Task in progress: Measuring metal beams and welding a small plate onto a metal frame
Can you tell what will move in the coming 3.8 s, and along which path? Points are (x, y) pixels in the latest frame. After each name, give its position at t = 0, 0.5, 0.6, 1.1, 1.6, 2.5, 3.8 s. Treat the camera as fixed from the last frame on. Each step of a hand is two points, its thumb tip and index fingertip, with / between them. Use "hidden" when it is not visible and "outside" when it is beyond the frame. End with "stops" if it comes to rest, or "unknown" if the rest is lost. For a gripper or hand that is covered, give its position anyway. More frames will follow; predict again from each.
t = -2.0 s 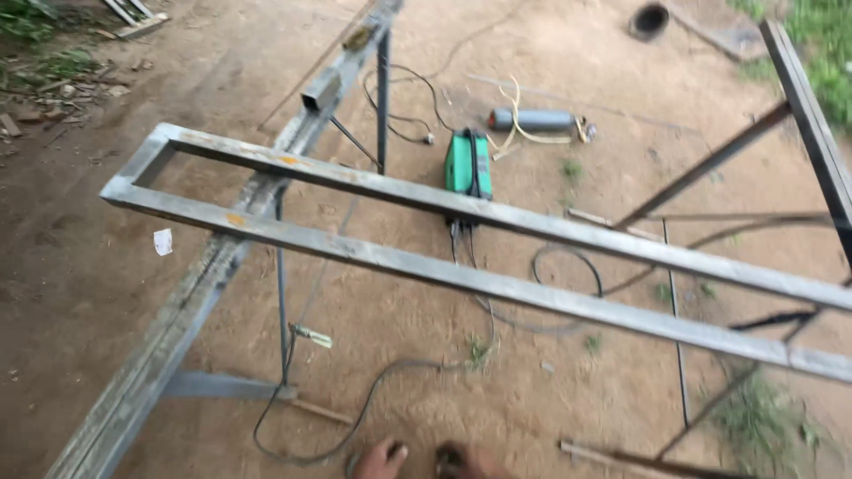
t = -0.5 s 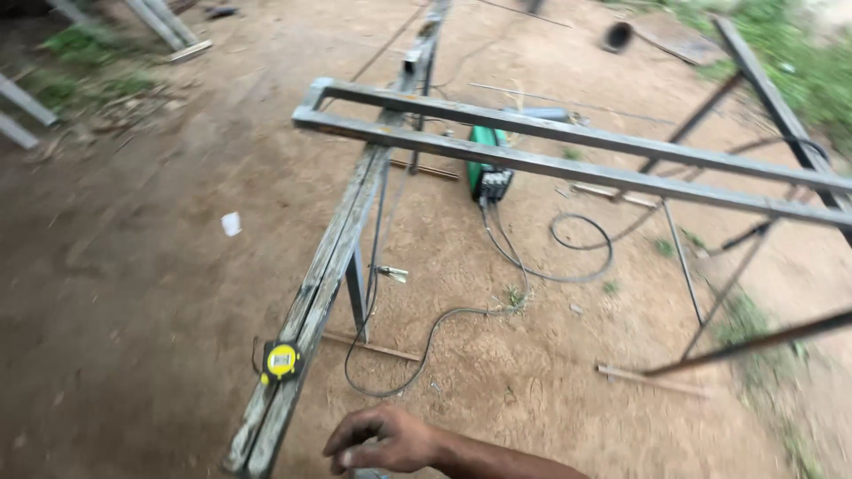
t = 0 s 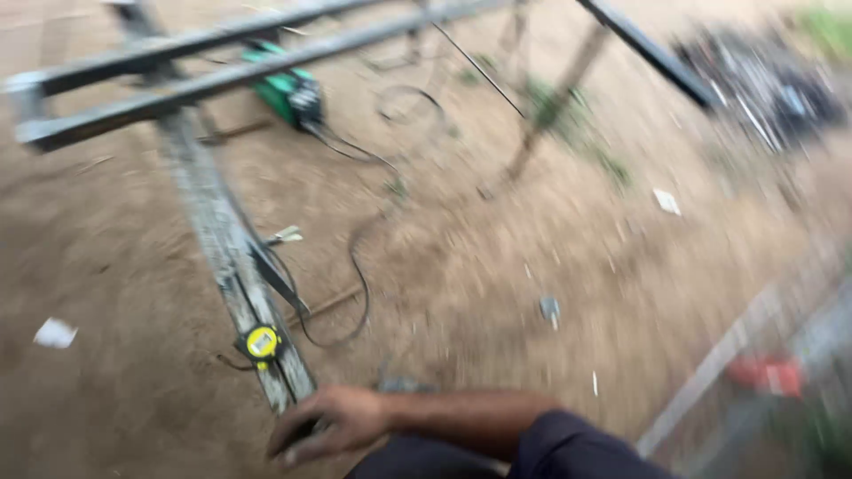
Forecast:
right hand: (291, 463)/(271, 452) outside outside outside outside outside outside

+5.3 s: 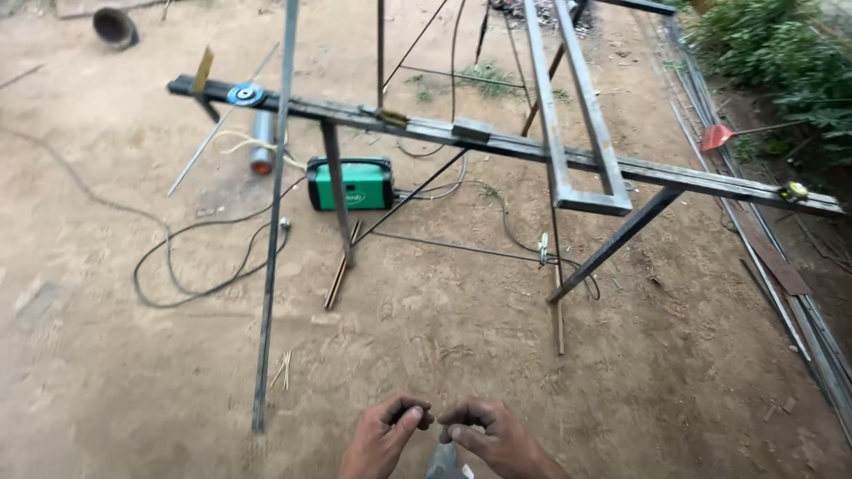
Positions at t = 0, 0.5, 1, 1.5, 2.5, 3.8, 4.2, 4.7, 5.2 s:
short square steel tube: (471, 132) (471, 132) (471, 132) (503, 138) outside outside (777, 63) (676, 26) (597, 9)
left hand: (417, 409)/(429, 410) (512, 298)/(511, 294) (506, 168)/(506, 153) (513, 136)/(504, 128) outside outside/(846, 123) (790, 51)/(768, 61) (683, 15)/(673, 22) outside/(591, 8)
right hand: (451, 428)/(443, 425) (546, 340)/(534, 337) (569, 280)/(561, 280) (602, 267)/(594, 271) outside outside/(849, 119) (779, 84)/(768, 82) (683, 14)/(675, 17) outside

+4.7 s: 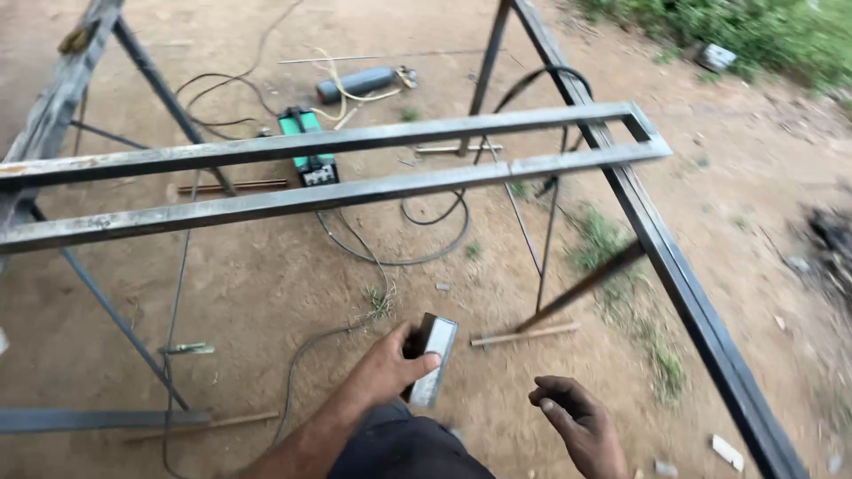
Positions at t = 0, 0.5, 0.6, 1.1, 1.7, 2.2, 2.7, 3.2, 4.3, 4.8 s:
short square steel tube: (430, 361) (430, 170) (440, 152) (441, 145) (361, 136) (309, 223) (391, 210) (367, 270) outside outside
black welding torch with cable: (549, 184) (549, 184) (549, 184) (549, 184) (596, 42) (409, 98) (304, 255) (353, 270) hidden hidden
left hand: (438, 358)/(427, 345) (435, 183)/(416, 177) (444, 169)/(426, 160) (441, 170)/(420, 168) (376, 166)/(359, 161) (321, 241)/(316, 237) (406, 223)/(398, 218) (374, 291)/(376, 274) outside outside
right hand: (546, 400)/(539, 385) (556, 206)/(555, 199) (574, 167)/(573, 161) (606, 73)/(608, 103) (540, 7)/outside (367, 97)/(368, 96) (348, 125)/(338, 129) (439, 237)/(430, 238) outside outside

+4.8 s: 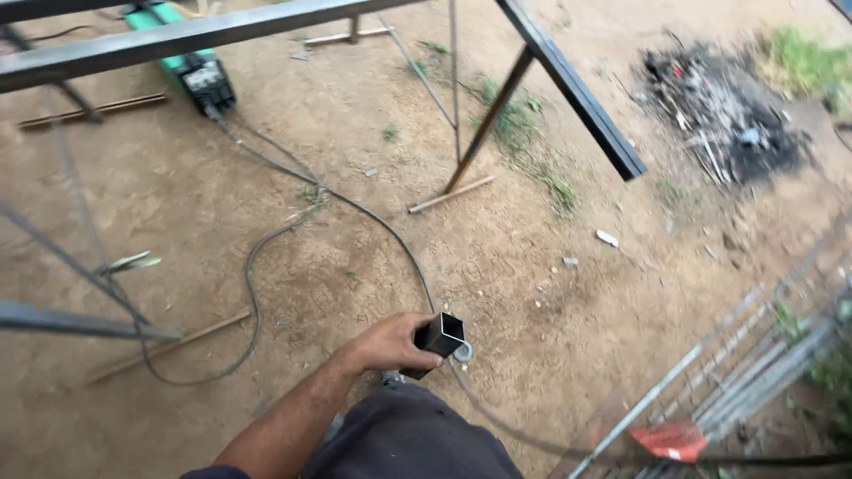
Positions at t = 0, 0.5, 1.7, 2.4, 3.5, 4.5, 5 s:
short square steel tube: (437, 341) (304, 368) outside (197, 16) (201, 23) stops
black welding torch with cable: hidden (435, 267) (339, 46) (312, 10) outside (296, 14) (287, 9)
left hand: (442, 369)/(443, 345) (305, 370)/(313, 347) outside (191, 5)/(195, 16) (195, 6)/(196, 25) (202, 17)/(202, 33) (201, 15)/(201, 29)
right hand: (741, 456)/(720, 447) (458, 316)/(448, 297) (328, 47)/(325, 48) outside outside outside outside

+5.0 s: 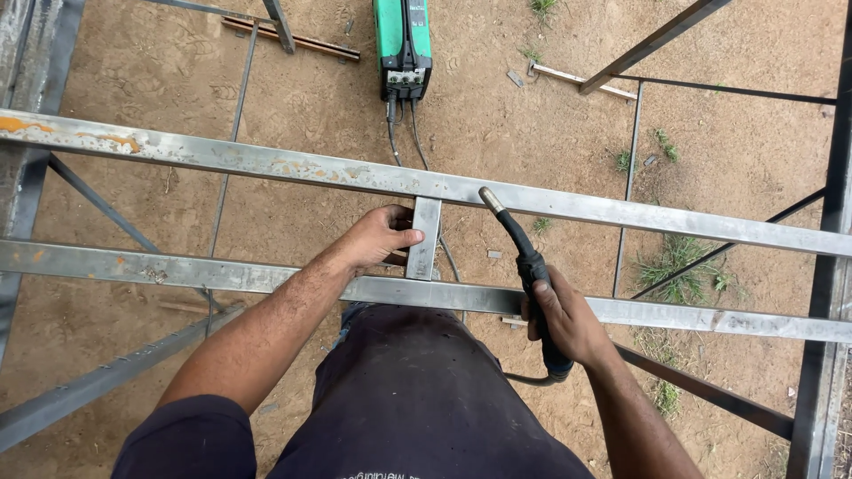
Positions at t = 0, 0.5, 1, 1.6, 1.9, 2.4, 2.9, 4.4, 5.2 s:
black welding torch with cable: (532, 274) (523, 267) (521, 265) (517, 262) (517, 262) (518, 262) (517, 262) (535, 269) (549, 279)
right hand: (539, 282)/(521, 284) (530, 273)/(522, 292) (527, 270)/(521, 292) (523, 267)/(520, 291) (523, 266)/(521, 292) (525, 267)/(520, 291) (523, 267)/(521, 291) (545, 274)/(528, 291) (562, 285)/(535, 288)

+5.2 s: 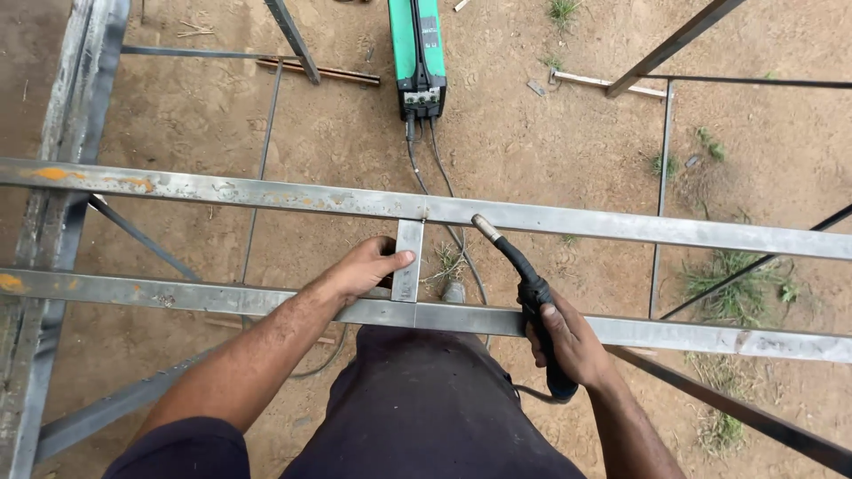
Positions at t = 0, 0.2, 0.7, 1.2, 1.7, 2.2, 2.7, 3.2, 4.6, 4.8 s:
short square steel tube: (407, 259) (406, 259) (406, 258) (384, 259) (399, 262) (405, 262) stops
left hand: (414, 252)/(407, 251) (415, 251)/(410, 248) (414, 253)/(399, 247) (388, 259)/(390, 234) (406, 256)/(401, 243) (410, 254)/(403, 247) (415, 255)/(405, 249) (414, 253)/(405, 248) (407, 258)/(408, 247) (407, 257)/(407, 246)
right hand: (546, 303)/(522, 306) (549, 300)/(521, 302) (553, 302)/(524, 298) (554, 303)/(525, 300) (552, 301)/(522, 286) (550, 301)/(522, 284) (550, 300)/(520, 287) (548, 297)/(520, 290) (551, 297)/(527, 282) (550, 298)/(526, 284)

